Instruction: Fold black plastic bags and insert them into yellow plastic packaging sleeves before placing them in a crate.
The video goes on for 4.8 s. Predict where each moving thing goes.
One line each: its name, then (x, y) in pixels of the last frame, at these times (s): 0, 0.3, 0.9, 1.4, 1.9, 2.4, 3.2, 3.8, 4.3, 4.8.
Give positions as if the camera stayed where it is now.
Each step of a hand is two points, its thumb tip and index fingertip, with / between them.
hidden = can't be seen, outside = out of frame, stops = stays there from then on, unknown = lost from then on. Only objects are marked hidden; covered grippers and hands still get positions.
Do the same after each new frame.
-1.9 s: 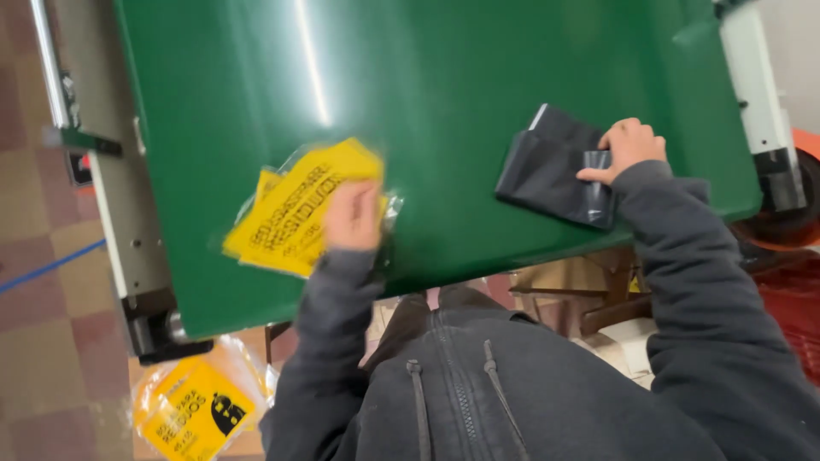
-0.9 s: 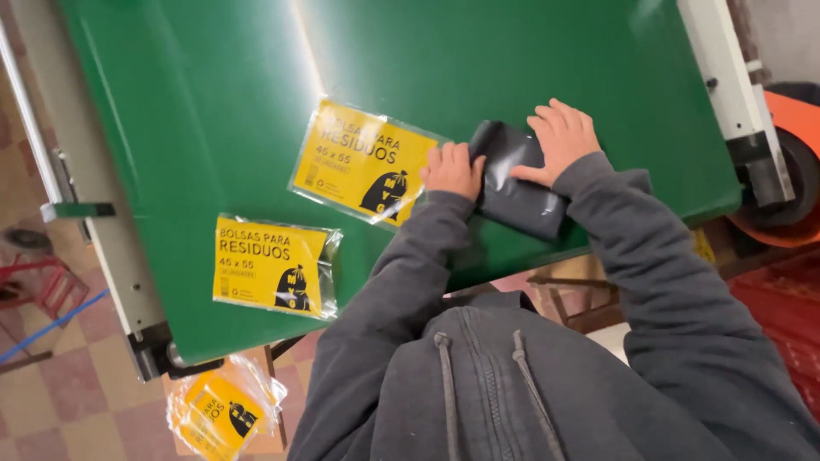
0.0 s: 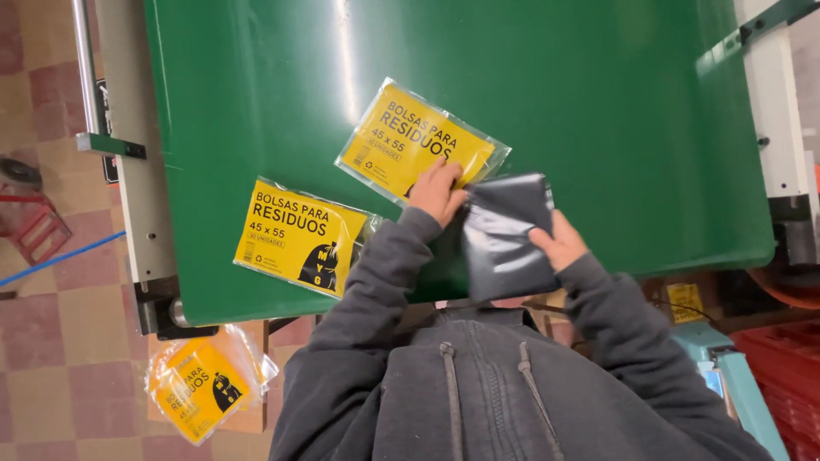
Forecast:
yellow packaging sleeve with bags: (305, 239) (305, 239) (305, 239) (305, 239) (305, 239) (305, 239) (305, 239) (406, 329) outside outside
yellow packaging sleeve: (420, 147) (417, 139) (426, 143) (466, 223) (246, 203) (290, 245) (305, 228) (389, 356) outside (625, 460)
folded black plastic bags: (509, 237) (476, 252) (464, 247) (499, 288) hidden hidden hidden hidden hidden hidden
left hand: (463, 193)/(459, 170) (473, 186)/(473, 170) (407, 212)/(395, 211) (438, 286)/(431, 283) (229, 300)/(210, 301) (302, 229)/(265, 211) (344, 229)/(282, 198) (400, 320)/(372, 279) outside/(618, 456) (660, 414)/(652, 411)
right hand: (531, 231)/(531, 211) (480, 233)/(487, 206) (488, 188)/(490, 195) (553, 255)/(550, 261) (339, 159)/(339, 168) (379, 214)/(384, 215) (382, 212)/(387, 213) (342, 394)/(333, 387) outside outside

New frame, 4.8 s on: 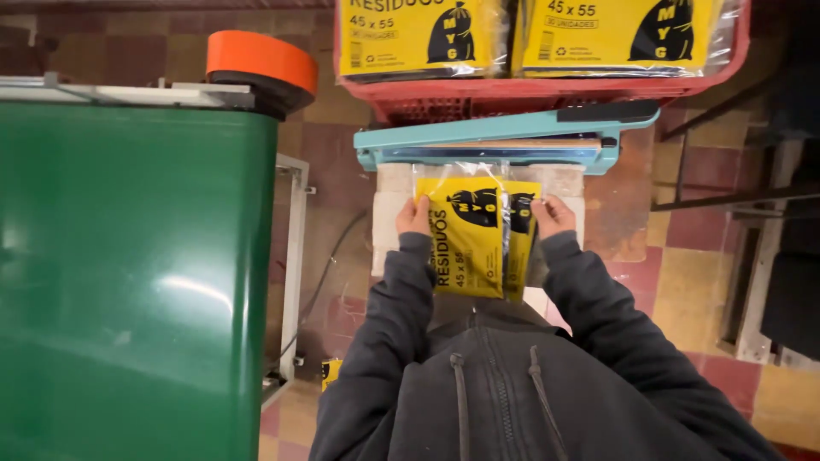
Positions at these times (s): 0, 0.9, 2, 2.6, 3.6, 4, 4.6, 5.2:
yellow packaging sleeve with bags: (519, 237) (533, 219) (539, 201) (539, 197) (538, 203) (537, 203) stops
yellow packaging sleeve: (464, 237) (445, 221) (451, 211) (445, 201) stops
teal heat sealer arm: (506, 128) (506, 128) (506, 128) (506, 128) (501, 128) (493, 137) (489, 139) (487, 140)
left hand: (425, 196)/(431, 198) (407, 157)/(398, 170) (458, 180)/(428, 147) (495, 201)/(482, 159) (527, 222)/(521, 171) (524, 221)/(519, 171) (577, 241)/(570, 193) (576, 243)/(561, 182)
right hand: (534, 203)/(533, 202) (577, 170)/(590, 162) (499, 197)/(505, 159) (496, 191)/(500, 155) (530, 122)/(532, 107) (525, 130)/(530, 121) stops

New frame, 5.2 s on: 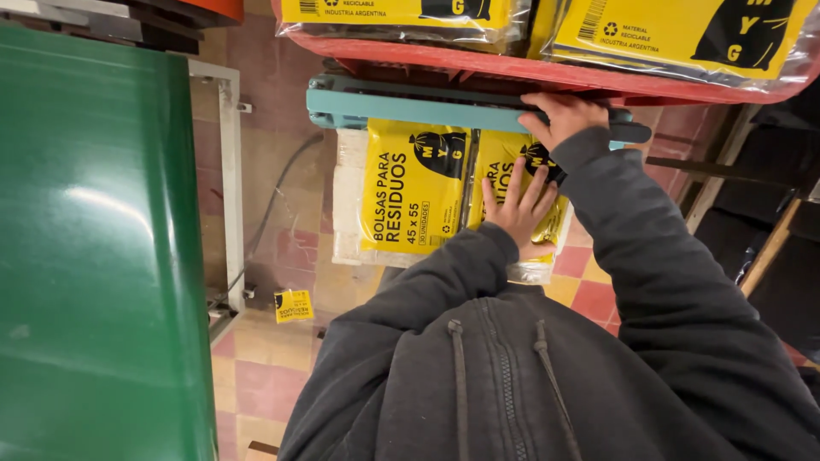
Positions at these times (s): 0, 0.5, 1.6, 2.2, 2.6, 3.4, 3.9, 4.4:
yellow packaging sleeve with bags: (516, 199) (517, 204) (517, 204) (508, 218) (797, 130) outside outside hidden
yellow packaging sleeve: (414, 190) (418, 187) (427, 184) (417, 230) (398, 27) outside outside hidden
teal heat sealer arm: (474, 115) (482, 114) (495, 94) stops
stack of black plastic bags: hidden hidden hidden hidden (3, 244) (3, 244) (3, 244) outside
left hand: (556, 249)/(553, 181) (467, 202)/(437, 151) (409, 168)/(370, 146) (406, 238)/(399, 213) (342, 19)/outside outside outside (214, 317)/(151, 318)
right hand: (520, 118)/(527, 97) (522, 116)/(529, 96) (537, 189)/(537, 180) (529, 213)/(533, 194) outside outside outside (180, 198)/(157, 164)

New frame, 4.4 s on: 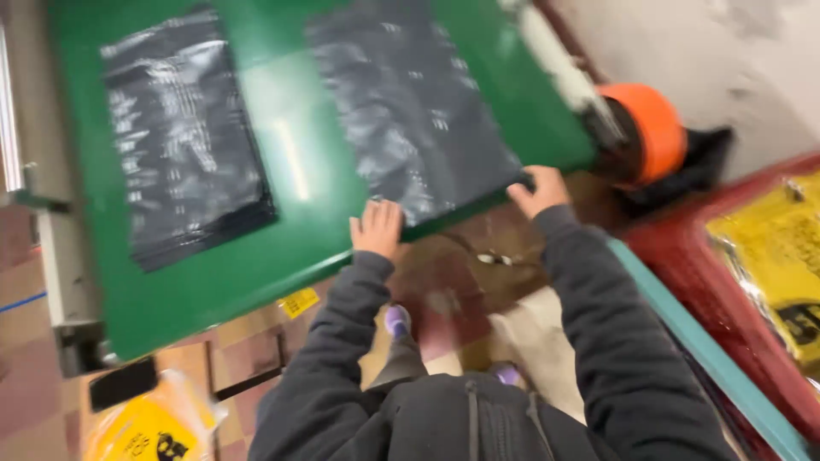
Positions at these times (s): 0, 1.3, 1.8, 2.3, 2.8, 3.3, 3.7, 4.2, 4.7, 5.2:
stack of black plastic bags: (410, 109) (411, 123) (405, 132) (420, 140) (416, 157) (455, 172) (421, 168) stops
stack of black plastic bags: (186, 138) (186, 138) (186, 138) (186, 138) (186, 138) (186, 138) (220, 145) (234, 147) (285, 163) (299, 177)
left hand: (407, 248)/(397, 207) (356, 149)/(346, 156) (354, 159)/(347, 173) (405, 157)/(399, 129) (385, 222)/(383, 217) (418, 162)/(412, 162) (241, 195)/(202, 180) (226, 264)/(193, 235) (179, 182)/(176, 176) (184, 186)/(185, 194)
right hand: (510, 190)/(526, 169) (430, 58)/(434, 24) (440, 79)/(432, 68) (390, 160)/(394, 122) (403, 227)/(398, 192) (505, 196)/(506, 202) (318, 178)/(323, 187) (282, 206)/(298, 212) (345, 114)/(359, 127) (262, 91)/(258, 62)

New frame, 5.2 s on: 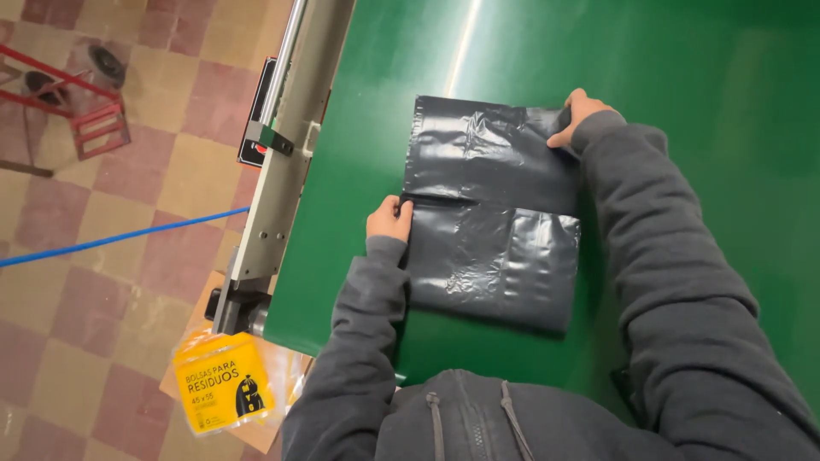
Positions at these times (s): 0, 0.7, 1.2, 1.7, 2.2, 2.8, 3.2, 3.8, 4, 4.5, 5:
stack of black plastic bags: (493, 211) (481, 263) (478, 266) (509, 312) (520, 301) (540, 291) (563, 296) (536, 351) (553, 380) (518, 379) (471, 372)
yellow packaging sleeve: (228, 384) (228, 384) (228, 384) (228, 384) (228, 384) (233, 385) (253, 373) (270, 339) (445, 270) (466, 256) (463, 263)
left hand: (408, 202)/(401, 204) (393, 204)/(388, 203) (435, 294)/(425, 239) (485, 313)/(471, 325) (485, 282)/(463, 263) (271, 378)/(268, 377) (277, 368)/(275, 368) (315, 353)/(319, 344) (455, 317)/(454, 313) (479, 310)/(473, 305) (492, 331)/(488, 322)
right hand: (550, 141)/(569, 101) (521, 332)/(522, 303) (509, 281)/(541, 248) (493, 388)/(490, 359) (576, 341)/(580, 342) (534, 304)/(542, 299) (550, 312)/(555, 307) (547, 364)/(546, 340) (575, 393)/(576, 364) (543, 406)/(549, 384) (485, 371)/(492, 357)

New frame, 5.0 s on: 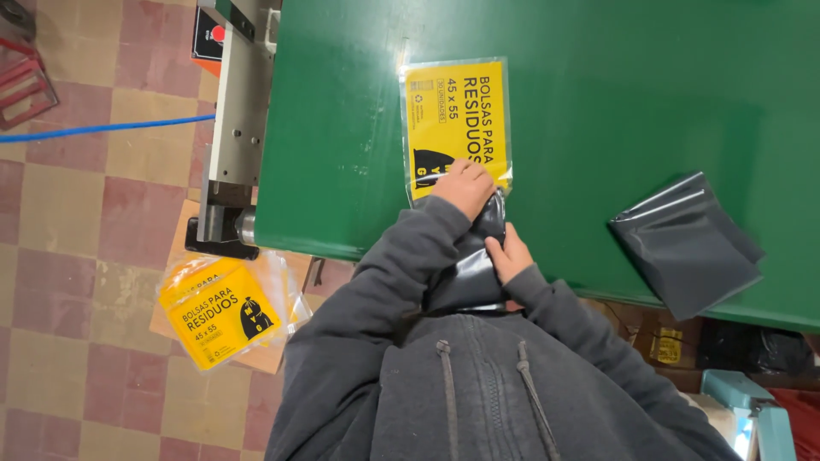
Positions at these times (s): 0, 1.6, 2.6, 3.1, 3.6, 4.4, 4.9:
stack of black plastic bags: (687, 243) hidden hidden (653, 223) (642, 232) (631, 267) (573, 246)
stack of black plastic bags: (471, 256) (454, 173) hidden hidden hidden hidden hidden
yellow packaging sleeve: (457, 128) (424, 157) (415, 173) stops
yellow packaging sleeve: (224, 314) (224, 314) (235, 304) (262, 183) (606, 126) (578, 124) (581, 119)
left hand: (494, 190)/(489, 182) (364, 214)/(354, 215) (264, 283)/(265, 287) (333, 198)/(337, 195) (630, 190)/(623, 168) (586, 195)/(584, 178) (600, 199)/(603, 170)
right hand: (489, 238)/(493, 226) (535, 137)/(531, 144) unknown

